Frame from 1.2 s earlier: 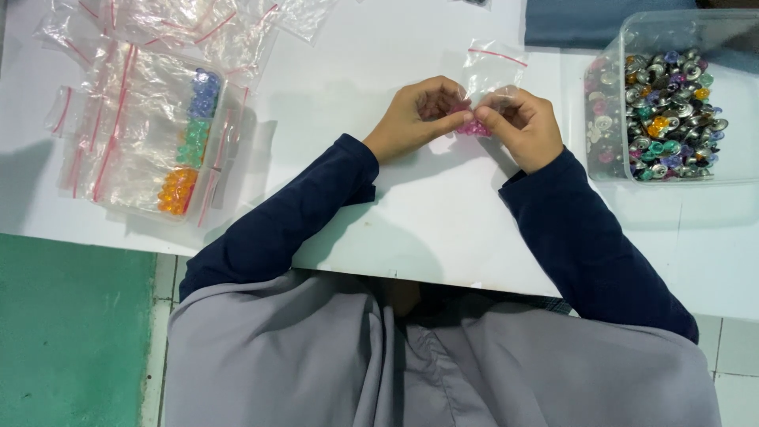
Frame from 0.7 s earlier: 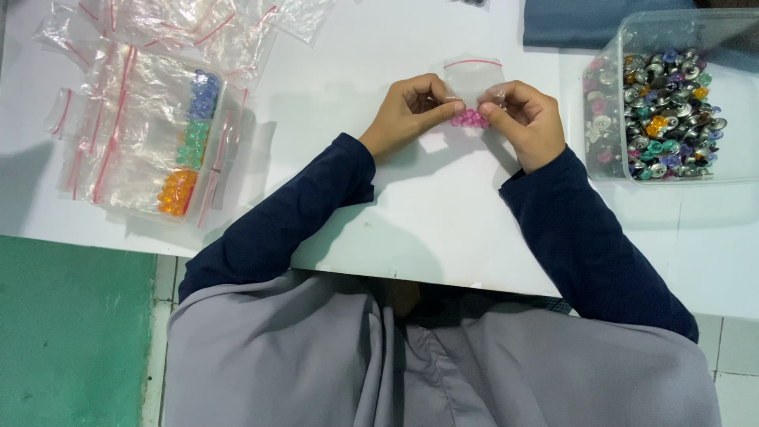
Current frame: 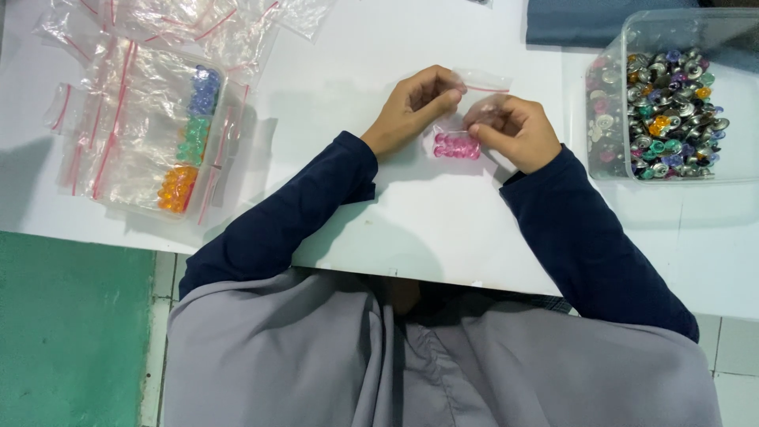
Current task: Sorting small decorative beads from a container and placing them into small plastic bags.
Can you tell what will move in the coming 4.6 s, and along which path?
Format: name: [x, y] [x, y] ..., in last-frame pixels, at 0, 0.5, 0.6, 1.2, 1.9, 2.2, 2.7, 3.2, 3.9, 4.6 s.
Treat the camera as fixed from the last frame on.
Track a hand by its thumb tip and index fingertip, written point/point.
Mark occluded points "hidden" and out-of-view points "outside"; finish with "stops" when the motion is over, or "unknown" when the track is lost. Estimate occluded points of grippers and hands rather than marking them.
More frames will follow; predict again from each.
small zip bag of pink beads: [467, 116] [461, 123] [460, 124] [451, 135] [190, 144] [118, 146] [130, 149] [136, 125] [168, 92] [149, 88]
left hand: [459, 95]/[463, 96] [457, 94]/[461, 107] [453, 90]/[461, 107] [431, 114]/[445, 122] [146, 144]/[155, 143] [85, 170]/[67, 161] [199, 177]/[167, 158] [203, 162]/[164, 157] [194, 148]/[194, 134] [231, 143]/[231, 130]
right hand: [472, 126]/[467, 124] [493, 93]/[477, 113] [494, 92]/[478, 112] [463, 124]/[457, 127] [238, 141]/[241, 121] [164, 135]/[159, 115] [172, 136]/[168, 115] [192, 122]/[180, 102] [224, 72]/[202, 79] [252, 86]/[243, 78]

